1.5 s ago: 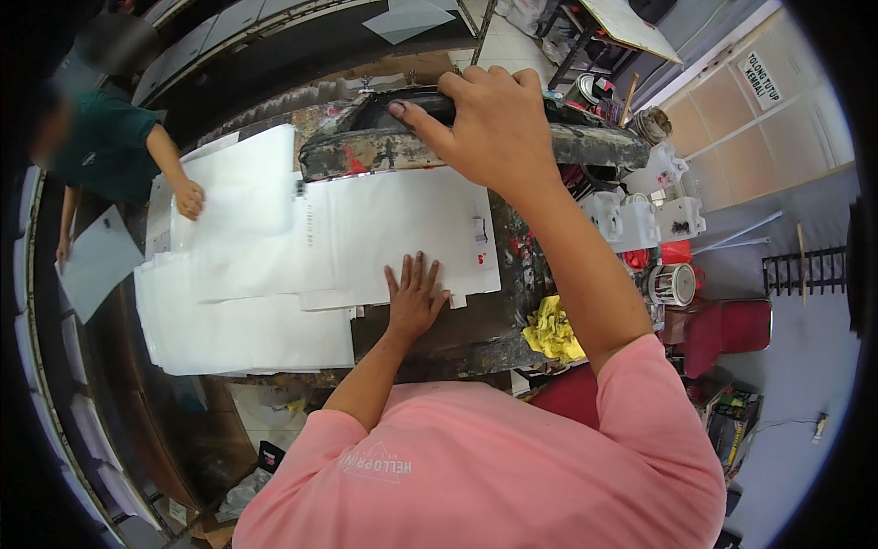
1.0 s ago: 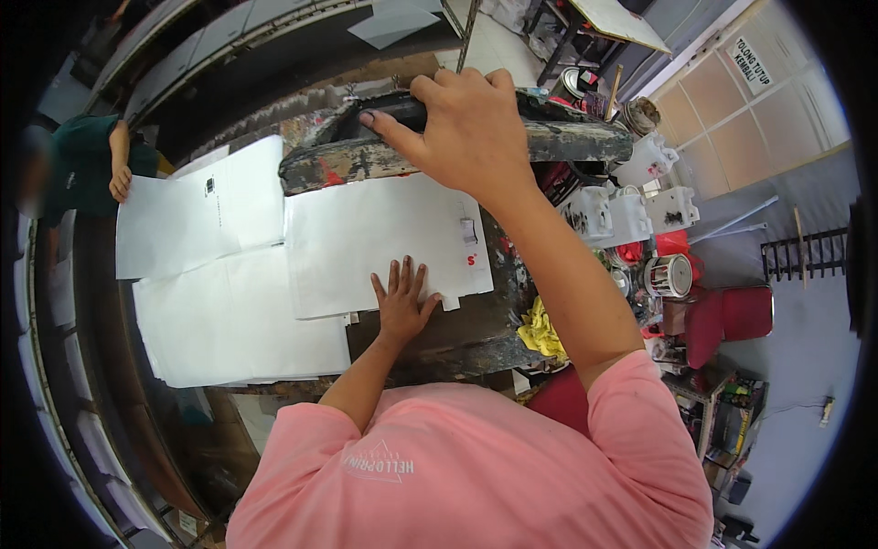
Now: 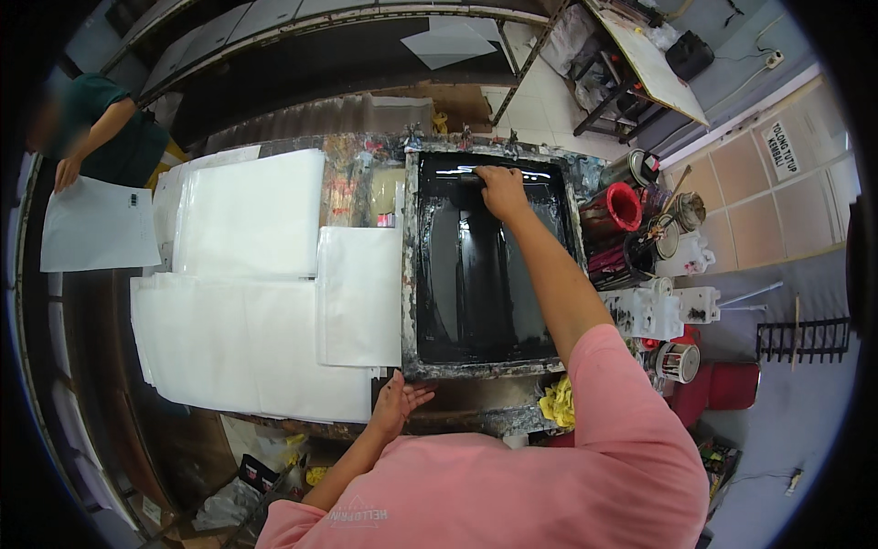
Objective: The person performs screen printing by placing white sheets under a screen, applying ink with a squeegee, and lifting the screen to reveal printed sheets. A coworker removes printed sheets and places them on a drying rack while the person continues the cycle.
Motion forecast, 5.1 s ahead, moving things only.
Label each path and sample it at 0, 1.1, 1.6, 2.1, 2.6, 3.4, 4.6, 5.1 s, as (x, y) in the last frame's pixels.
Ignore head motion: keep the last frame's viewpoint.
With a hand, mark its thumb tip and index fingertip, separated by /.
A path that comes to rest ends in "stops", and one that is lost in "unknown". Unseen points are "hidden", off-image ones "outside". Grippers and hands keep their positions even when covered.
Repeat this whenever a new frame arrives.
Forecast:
ink-stained screen printing frame: (490, 261) (490, 261) (490, 261) (526, 244) (516, 227) (539, 244) (553, 254) (546, 254)
small black squeegee: (483, 178) (483, 300) (500, 310) (535, 270) (568, 229) (551, 243) (545, 236) (552, 227)
white sheet: (377, 296) (377, 296) (377, 296) (377, 296) (377, 296) (312, 321) (116, 270) (116, 270)
white sheet: (254, 347) (254, 347) (254, 347) (254, 347) (241, 356) (430, 300) (421, 292) (421, 302)
left hand: (394, 368)/(421, 369) (386, 352)/(416, 358) (390, 355)/(418, 355) (404, 361)/(397, 309) (403, 368)/(352, 340) (405, 347)/(399, 321) (487, 330)/(480, 317) (463, 357)/(456, 326)
right hand: (485, 189)/(475, 169) (478, 308)/(472, 292) (487, 325)/(485, 302) (501, 282)/(540, 261) (537, 228)/(569, 209) (501, 254)/(544, 227) (496, 247)/(538, 213) (506, 235)/(549, 200)

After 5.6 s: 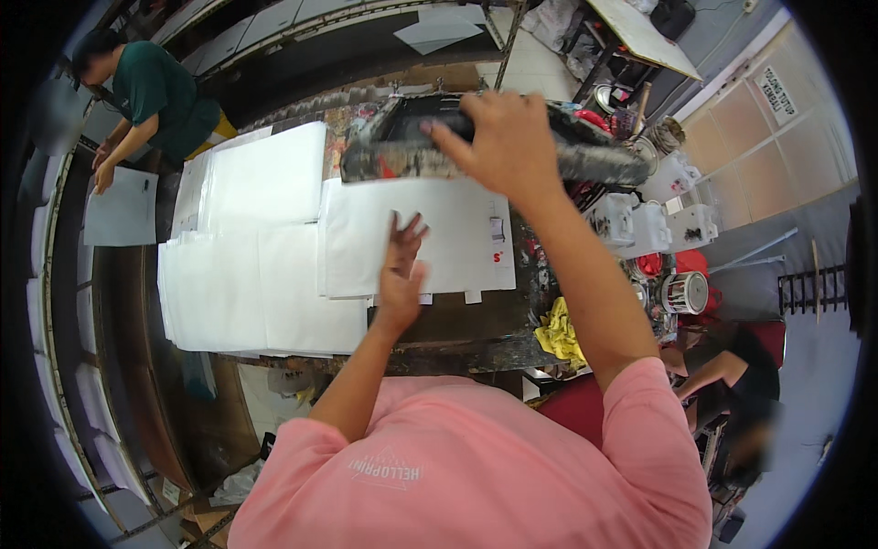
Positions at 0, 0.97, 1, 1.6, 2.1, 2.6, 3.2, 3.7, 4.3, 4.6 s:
ink-stained screen printing frame: (487, 140) (476, 197) (476, 197) (468, 156) (460, 139) (483, 138) (464, 133) (484, 157) (475, 199) (475, 199)
small black squeegee: (473, 128) (462, 171) (464, 173) (476, 175) (490, 126) (474, 119) (485, 103) (478, 172) (476, 281) (463, 211)
white sheet: (417, 236) (417, 236) (417, 236) (417, 236) (417, 236) (388, 230) (139, 149) stops
white sheet: (258, 291) (258, 291) (258, 291) (258, 291) (252, 298) (283, 297) (418, 241) (367, 241) stops
left hand: (416, 259)/(399, 217) (370, 287)/(412, 304) (370, 287)/(412, 304) (383, 265)/(395, 234) (402, 296)/(355, 276) (308, 260)/(269, 246) (466, 293)/(463, 268) (354, 258)/(392, 230) (379, 285)/(418, 302) (380, 287)/(416, 307)
right hand: (431, 140)/(471, 114) (469, 185)/(460, 171) (469, 186)/(460, 172) (446, 182)/(479, 163) (458, 124)/(487, 111) (431, 127)/(475, 113) (443, 108)/(478, 90) (442, 177)/(472, 150) (475, 293)/(466, 274) (467, 217)/(458, 200)

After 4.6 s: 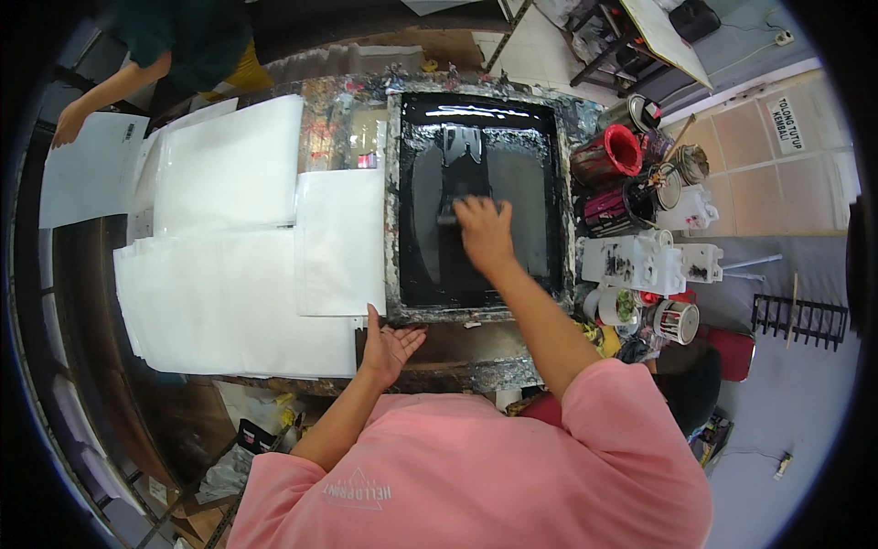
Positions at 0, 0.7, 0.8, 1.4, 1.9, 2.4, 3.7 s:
ink-stained screen printing frame: (480, 206) (518, 205) (533, 193) (540, 160) (541, 175) (540, 162) (522, 181)
small black squeegee: (464, 217) (513, 270) (526, 233) (554, 147) (541, 168) (549, 130) (552, 161)
white sheet: (353, 243) (353, 243) (353, 243) (353, 243) (396, 229) (120, 72) (120, 72)
white sheet: (230, 305) (230, 305) (230, 305) (226, 308) (231, 306) (423, 242) (413, 245)
left hand: (366, 303)/(402, 315) (335, 309)/(391, 279) (342, 312)/(390, 261) (385, 316)/(335, 289) (303, 271)/(268, 248) (446, 308)/(447, 280) (454, 301)/(448, 270)
right hand: (467, 223)/(459, 203) (471, 278)/(506, 252) (475, 241)/(516, 218) (508, 147)/(555, 140) (493, 168)/(536, 143) (498, 127)/(538, 96) (497, 166)/(541, 129)

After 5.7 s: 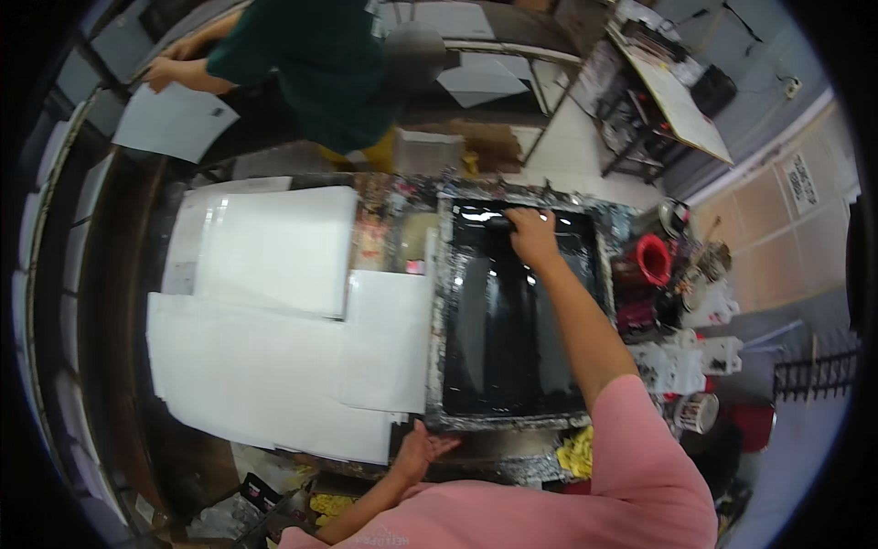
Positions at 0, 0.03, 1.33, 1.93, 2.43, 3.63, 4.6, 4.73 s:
ink-stained screen printing frame: (520, 313) (520, 313) (520, 313) (545, 325) (585, 291) (578, 282) (523, 315) (523, 315)
small black squeegee: (514, 222) (512, 221) (510, 308) (540, 392) (599, 301) (598, 277) (521, 382) (512, 386)
white sheet: (261, 377) (261, 377) (261, 377) (261, 377) (257, 373) (462, 344) (396, 345) (396, 345)
left hand: (413, 417)/(443, 419) (413, 417)/(443, 418) (409, 403)/(426, 417) (395, 409)/(449, 399) (422, 410)/(378, 378) (491, 402)/(490, 374) (401, 393)/(440, 396) (403, 391)/(434, 400)
right hand: (515, 234)/(508, 214) (512, 234)/(506, 214) (509, 314)/(503, 298) (511, 404)/(538, 380) (561, 305)/(597, 288) (555, 283)/(594, 241) (517, 392)/(508, 373) (510, 400)/(501, 383)

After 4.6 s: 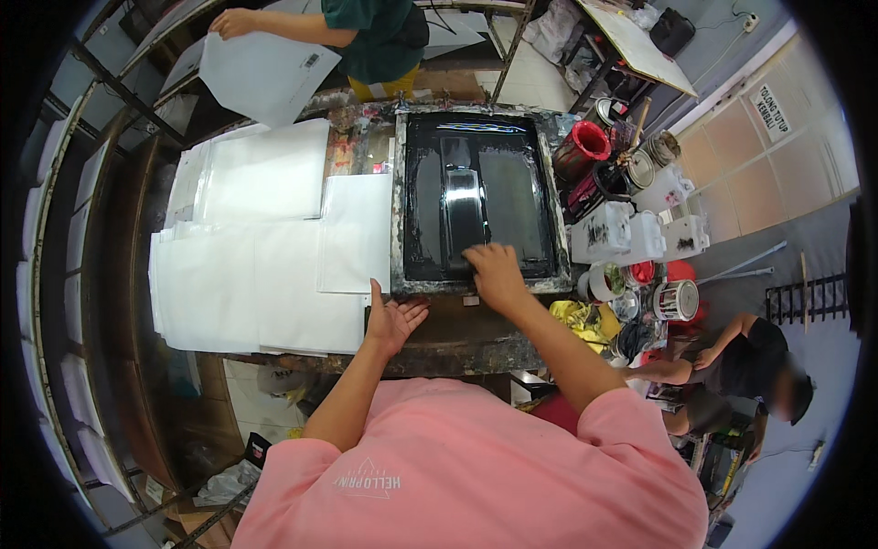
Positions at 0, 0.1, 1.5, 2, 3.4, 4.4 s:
ink-stained screen printing frame: (477, 199) (477, 199) (487, 136) (482, 122) (493, 131) (474, 202)
small black squeegee: (480, 259) (475, 270) (489, 139) (485, 109) (483, 118) (460, 193)
white sheet: (364, 233) (364, 233) (364, 233) (418, 230) (301, 55) (301, 55)
white sheet: (254, 288) (254, 288) (236, 289) (262, 284) (415, 237) (317, 216)
left hand: (370, 276)/(411, 291) (374, 281)/(408, 302) (394, 290)/(358, 264) (393, 265)/(352, 243) (457, 288)/(443, 254) (371, 287)/(395, 312)
right hand: (478, 271)/(467, 251) (475, 285)/(465, 267) (458, 136)/(494, 131) (457, 105)/(493, 102) (449, 119)/(488, 111) (460, 205)/(455, 188)

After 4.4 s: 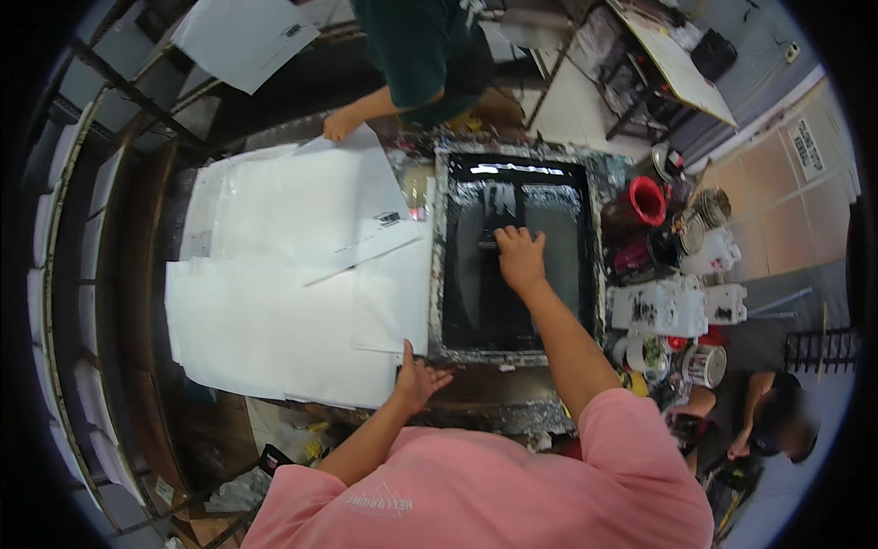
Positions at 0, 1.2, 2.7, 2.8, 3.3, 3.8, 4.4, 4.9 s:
ink-stained screen printing frame: (517, 254) (561, 206) (552, 214) (554, 212) (523, 258) (513, 253) (523, 261) (545, 229)
small black squeegee: (503, 243) (573, 194) (559, 183) (565, 187) (518, 312) (507, 299) (524, 329) (568, 220)
white sheet: (272, 332) (274, 332) (472, 290) (463, 286) (392, 327) stops
left hand: (404, 338)/(425, 357) (434, 360)/(390, 327) (493, 350)/(495, 323) (496, 349)/(495, 320) (390, 343)/(436, 340) (410, 341)/(442, 351) (419, 350)/(447, 349) (363, 325)/(349, 315)
right hand: (503, 256)/(499, 237) (542, 190)/(576, 183) (518, 181)/(561, 168) (523, 187)/(565, 170) (520, 323)/(516, 298) (507, 305)/(501, 285) (511, 339)/(524, 316) (532, 221)/(568, 206)

